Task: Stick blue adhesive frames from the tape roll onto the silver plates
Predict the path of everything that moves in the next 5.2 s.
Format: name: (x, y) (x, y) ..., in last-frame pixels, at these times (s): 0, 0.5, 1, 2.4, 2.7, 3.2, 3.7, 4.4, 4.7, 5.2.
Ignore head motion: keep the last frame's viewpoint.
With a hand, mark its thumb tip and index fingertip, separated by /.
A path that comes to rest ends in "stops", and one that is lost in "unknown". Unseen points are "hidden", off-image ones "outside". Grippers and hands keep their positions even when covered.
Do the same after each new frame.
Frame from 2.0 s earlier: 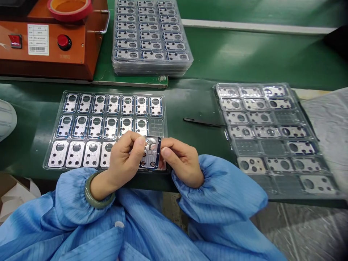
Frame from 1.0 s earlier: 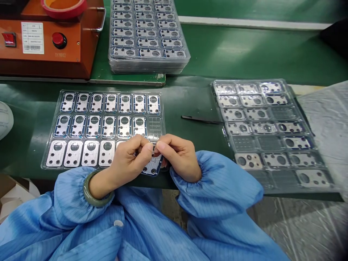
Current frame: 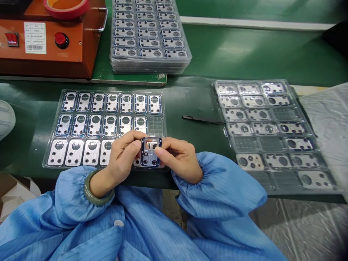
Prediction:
silver plate with blue frame: (151, 152) (143, 142) (143, 139) (155, 123) stops
white tape roll: (4, 119) (4, 119) (4, 119) (4, 119) (4, 119) (4, 119) outside (11, 97) (10, 99) outside
left hand: (139, 139)/(148, 143) (135, 129)/(139, 133) (132, 127)/(137, 129) outside (4, 176)/(3, 173) (6, 149)/outside (8, 162)/(14, 157) (2, 190)/outside (6, 193)/(4, 189) outside/(2, 181)
right hand: (153, 148)/(163, 160) (150, 152)/(156, 159) (152, 152)/(156, 158) (154, 120)/(161, 122) (84, 148)/(89, 148) (7, 161)/(15, 153) outside outside outside outside

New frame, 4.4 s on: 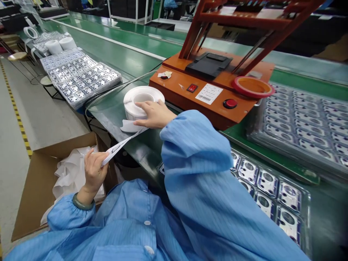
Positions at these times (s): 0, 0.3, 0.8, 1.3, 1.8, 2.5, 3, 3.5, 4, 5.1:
blue adhesive frame: hidden hidden (114, 146) (118, 141) (120, 144) (118, 146) (117, 145) (122, 153) (144, 146) (224, 195)
left hand: (107, 159)/(108, 157) (107, 161)/(108, 159) (110, 162)/(110, 152) (120, 150)/(112, 143) (120, 144)/(123, 145) (116, 145)/(114, 146) (114, 150)/(112, 151) (123, 159)/(122, 161) (144, 155)/(140, 156) (215, 198)/(206, 190)
right hand: (134, 121)/(136, 105) (138, 115)/(142, 109) (128, 127)/(128, 121) (131, 144)/(126, 140) (133, 143)/(129, 144) (134, 143)/(131, 145) (134, 143)/(131, 146) (134, 148)/(128, 143) (160, 149)/(153, 141) (233, 212)/(227, 215)

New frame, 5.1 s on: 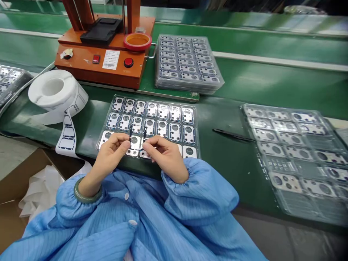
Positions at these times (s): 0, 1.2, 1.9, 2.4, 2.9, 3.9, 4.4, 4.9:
blue adhesive frame: (137, 136) (108, 138) stops
left hand: (130, 141)/(129, 140) (103, 141)/(101, 144) (103, 141)/(100, 145) (103, 141)/(101, 144) (103, 141)/(101, 144) (102, 143)/(101, 144) stops
right hand: (142, 144)/(144, 148) (111, 142)/(113, 148) (110, 142)/(111, 148) (110, 142)/(111, 148) (110, 142)/(112, 148) (111, 143)/(112, 149) (112, 145)/(113, 148) (111, 145)/(113, 147)

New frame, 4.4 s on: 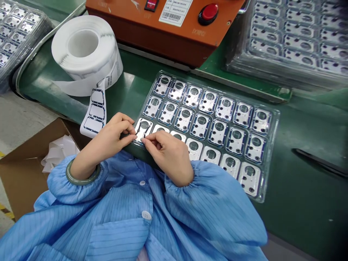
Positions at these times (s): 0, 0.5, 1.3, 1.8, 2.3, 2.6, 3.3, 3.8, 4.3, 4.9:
silver plate with holes: (142, 130) (142, 130) (159, 125) (160, 127) (156, 134) (153, 136) (147, 142) (145, 148) (145, 146) (143, 143)
blue adhesive frame: (142, 130) (142, 129) (159, 125) (159, 127) (156, 134) (153, 136) (147, 141) (145, 147) (145, 145) (143, 143)
left hand: (133, 136)/(133, 137) (133, 135)/(134, 135) (137, 134)/(138, 119) (151, 132)/(150, 128) (148, 132)/(147, 129) (143, 132)/(144, 134) (137, 133)/(140, 131) (131, 137)/(135, 142) (133, 134)/(136, 140) (130, 130)/(134, 138)
right hand: (146, 140)/(146, 143) (144, 139)/(147, 142) (160, 139)/(161, 142) (161, 141)/(162, 142) (158, 146)/(159, 148) (155, 148)/(156, 150) (152, 153)/(154, 156) (152, 157)/(154, 161) (158, 158)/(154, 161) (170, 157)/(166, 143)

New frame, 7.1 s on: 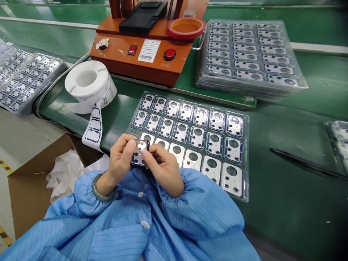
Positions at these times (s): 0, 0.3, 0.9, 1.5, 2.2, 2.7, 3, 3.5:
silver plate with holes: (140, 153) (137, 154) (139, 154) (132, 144) (133, 140) stops
blue adhesive frame: (140, 153) (137, 154) (139, 154) (132, 144) (133, 140) stops
blue adhesive frame: (92, 136) (92, 136) (92, 136) (92, 136) (92, 136) (92, 136) (94, 131) (96, 125)
left hand: (133, 141)/(137, 145) (137, 144)/(137, 150) (131, 142)/(138, 145) (123, 133)/(128, 134) (131, 131)/(130, 129) (128, 130)/(127, 125) (102, 123)/(101, 119) (93, 113)/(90, 110)

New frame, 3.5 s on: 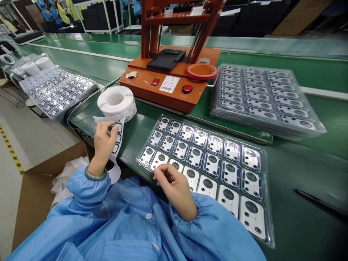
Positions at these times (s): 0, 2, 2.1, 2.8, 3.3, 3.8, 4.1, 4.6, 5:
blue adhesive frame: (116, 138) hidden (143, 151) (177, 169) (173, 170) (163, 165) (160, 163) stops
right hand: (155, 168)/(156, 176) (171, 168)/(167, 173) (185, 171)/(177, 175) (190, 176)/(186, 183) (183, 179)/(180, 184) (172, 173)/(170, 178) (167, 168)/(165, 172) (164, 167)/(162, 173) (164, 168)/(163, 174)

